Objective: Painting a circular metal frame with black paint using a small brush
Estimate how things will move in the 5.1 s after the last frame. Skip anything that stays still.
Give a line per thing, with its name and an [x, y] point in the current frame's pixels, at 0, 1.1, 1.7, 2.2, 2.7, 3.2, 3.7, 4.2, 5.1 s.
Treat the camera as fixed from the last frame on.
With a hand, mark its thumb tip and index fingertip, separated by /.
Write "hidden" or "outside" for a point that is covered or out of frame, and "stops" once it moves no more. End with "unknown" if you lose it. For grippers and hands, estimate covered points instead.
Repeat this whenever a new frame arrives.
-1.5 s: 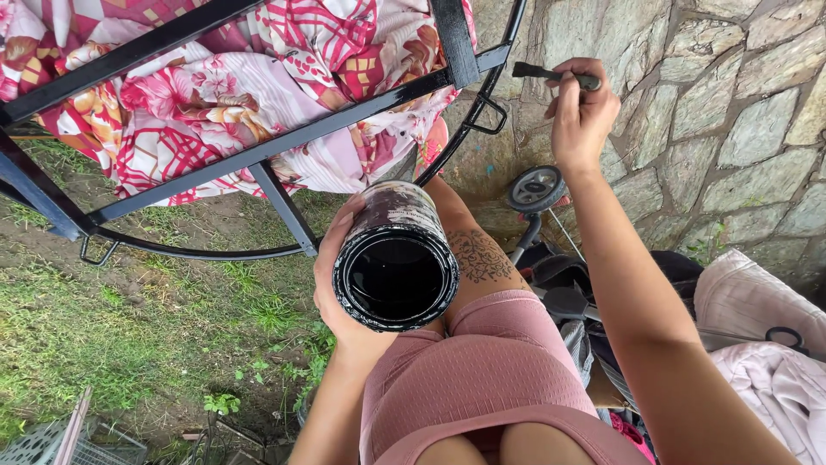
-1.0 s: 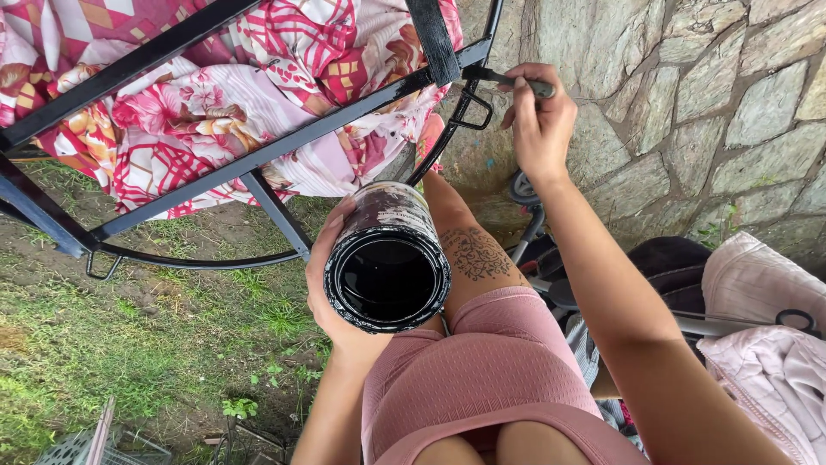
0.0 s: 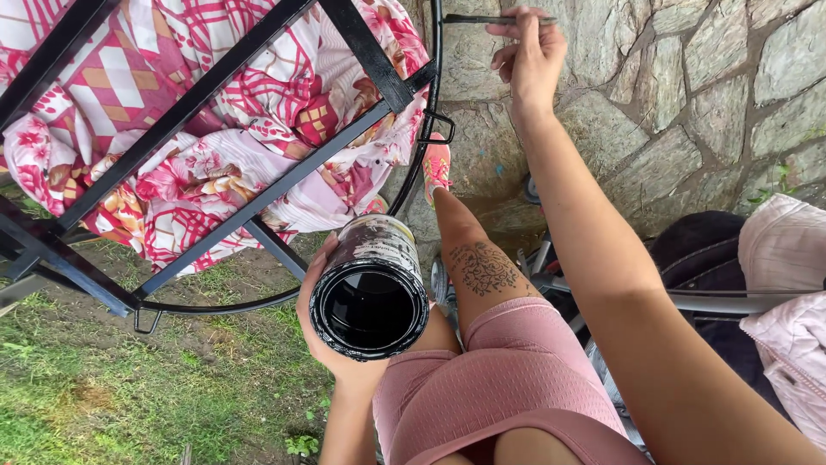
open can of black paint: [369, 292] [363, 293] [303, 359] [283, 406] [391, 365] [474, 396] [582, 318] [754, 293] [809, 275]
small paintbrush: [498, 19] [484, 118] [445, 239] [551, 216] outside outside hidden hidden hidden
left hand: [386, 295]/[319, 263] [392, 283]/[313, 269] [345, 360]/[247, 332] [343, 406]/[210, 398] [457, 342]/[333, 385] [531, 361]/[421, 422] [651, 298]/[502, 342] outside/[629, 308] outside/[668, 313]
right hand: [520, 11]/[501, 20] [501, 109]/[487, 115] [469, 214]/[451, 250] [630, 210]/[601, 205] outside unknown

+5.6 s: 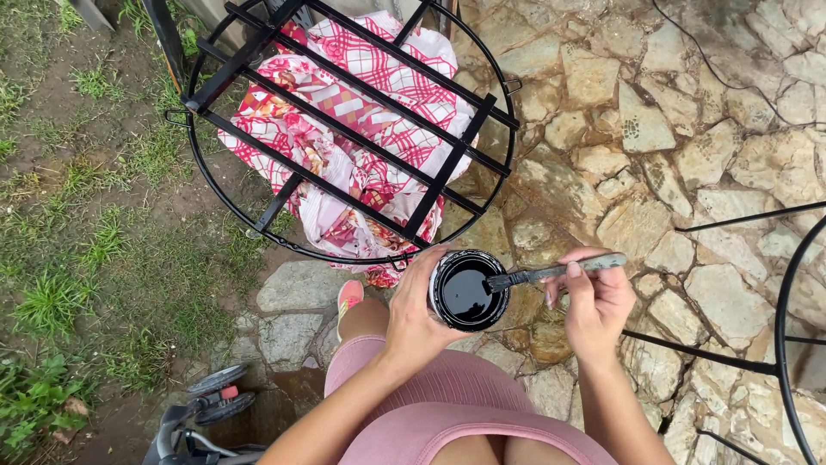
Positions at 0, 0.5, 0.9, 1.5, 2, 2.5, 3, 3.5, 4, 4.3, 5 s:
open can of black paint: [467, 289] [383, 223] [354, 190] [359, 184] [367, 182] [368, 173] [375, 176] [379, 178] [386, 195] [409, 202] [417, 291]
small paintbrush: [555, 271] [551, 230] [475, 219] [453, 226] [459, 223] [486, 224] [459, 264] [461, 241] [541, 190] [493, 183] [546, 227]
left hand: [483, 319]/[444, 250] [394, 237]/[363, 187] [357, 198]/[343, 171] [368, 194]/[352, 169] [373, 191]/[360, 167] [373, 181]/[364, 159] [381, 187]/[372, 161] [383, 187]/[373, 159] [388, 205]/[373, 180] [416, 211]/[388, 194] [445, 292]/[378, 282]
right hand: [581, 263]/[569, 261] [570, 221]/[563, 231] [482, 206]/[482, 215] [449, 214]/[453, 222] [458, 214]/[466, 219] [486, 221]/[490, 221] [461, 265]/[463, 261] [460, 241]/[464, 239] [553, 178]/[547, 186] [502, 172]/[497, 180] [550, 217]/[545, 229]

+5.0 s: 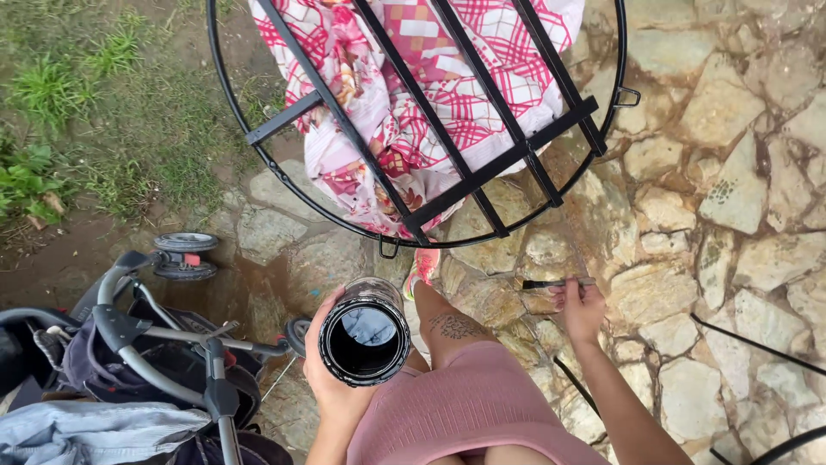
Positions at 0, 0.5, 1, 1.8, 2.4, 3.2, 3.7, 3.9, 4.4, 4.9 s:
open can of black paint: [365, 335] outside outside outside outside hidden hidden hidden [711, 386] outside
small paintbrush: [558, 284] [516, 352] outside [756, 432] outside outside outside outside outside outside
left hand: [395, 351]/[328, 302] outside/[248, 450] outside outside outside unknown
right hand: [569, 276]/[556, 285] [534, 345]/[524, 346] outside [798, 443]/[762, 444] outside unknown

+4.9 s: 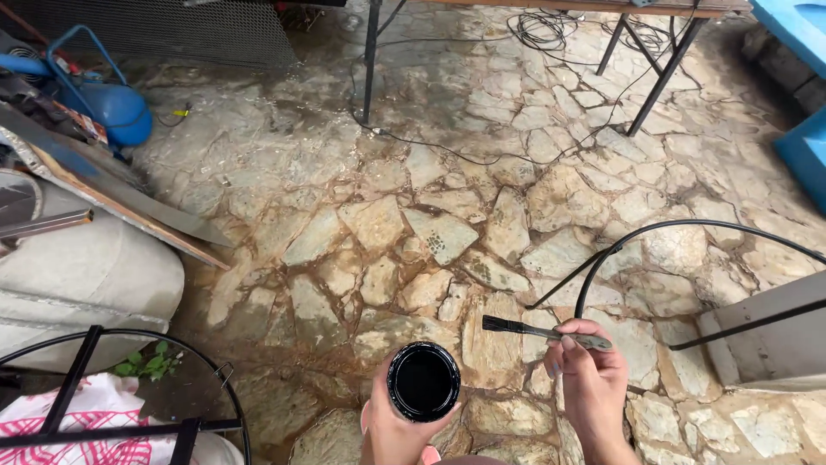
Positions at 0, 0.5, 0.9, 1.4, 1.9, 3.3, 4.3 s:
open can of black paint: [423, 382] [484, 262] [489, 228] [484, 231] [477, 224] [489, 220] [559, 194]
small paintbrush: [545, 332] [559, 282] [522, 229] [518, 225] [528, 240] [564, 274] [622, 252]
left hand: [456, 407]/[392, 355] [489, 291]/[471, 224] [490, 253]/[482, 192] [476, 255]/[478, 193] [475, 251]/[473, 187] [487, 248]/[485, 189] [561, 203]/[556, 176]
right hand: [570, 340]/[563, 333] [577, 290]/[574, 286] [523, 228]/[521, 229] [531, 224]/[529, 229] [550, 239]/[538, 242] [584, 286]/[578, 278] [623, 257]/[626, 255]

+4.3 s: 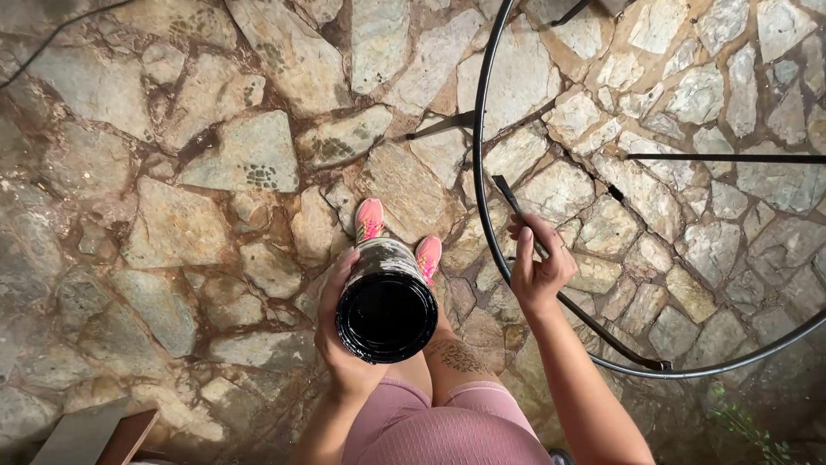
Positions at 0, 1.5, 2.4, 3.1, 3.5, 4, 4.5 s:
open can of black paint: [386, 305] [365, 154] [366, 147] [387, 130] [394, 137] [403, 144] [375, 143]
small paintbrush: [519, 212] [514, 196] [489, 185] [531, 101] [513, 123] [511, 151] [502, 178]
left hand: [402, 308]/[344, 274] [339, 144]/[344, 125] [347, 144]/[347, 118] [356, 139]/[368, 110] [387, 160]/[374, 109] [390, 166]/[391, 121] [364, 162]/[360, 121]
right hand: [528, 229]/[527, 215] [520, 191]/[514, 193] [492, 198]/[491, 183] [535, 91]/[531, 102] [516, 127]/[517, 127] [523, 136]/[522, 150] [507, 168]/[506, 171]

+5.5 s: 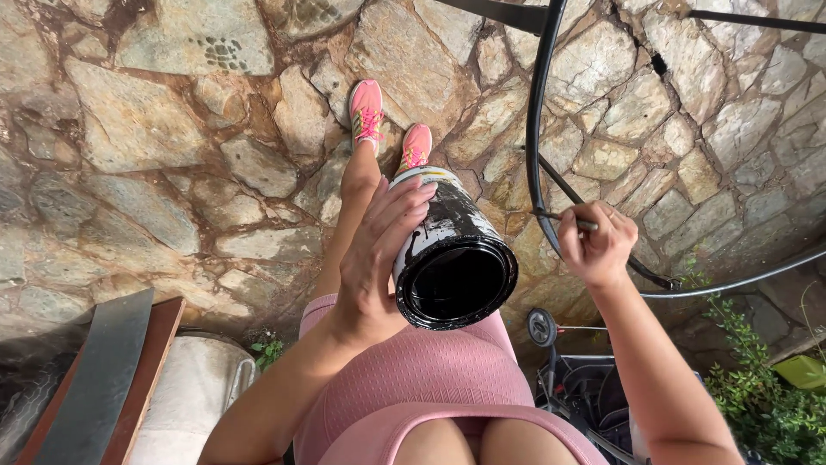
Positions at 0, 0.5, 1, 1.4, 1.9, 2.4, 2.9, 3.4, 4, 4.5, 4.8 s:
open can of black paint: [450, 253] [461, 316] [469, 332] [454, 329] [452, 332] [434, 318] [458, 327] [497, 350] [517, 336] [498, 327] [484, 324]
small paintbrush: [565, 218] [554, 203] [565, 149] [564, 222] [572, 148] [554, 166] [606, 301] [570, 433] [599, 333] [609, 280] [573, 266]
left hand: [434, 268]/[420, 219] [446, 306]/[434, 283] [454, 322]/[440, 304] [444, 319]/[426, 305] [444, 321]/[423, 307] [438, 313]/[397, 301] [466, 324]/[418, 309] [478, 353]/[474, 318] [510, 333]/[496, 318] [500, 325]/[480, 304] [487, 321]/[464, 299]
right hand: [571, 209]/[569, 223] [562, 216]/[555, 207] [580, 149]/[572, 147] [572, 234]/[563, 223] [580, 142]/[578, 143] [567, 180]/[561, 171] [622, 322]/[617, 304] [574, 447]/[569, 417] [639, 326]/[617, 335] [632, 287]/[616, 278] [585, 271]/[578, 266]

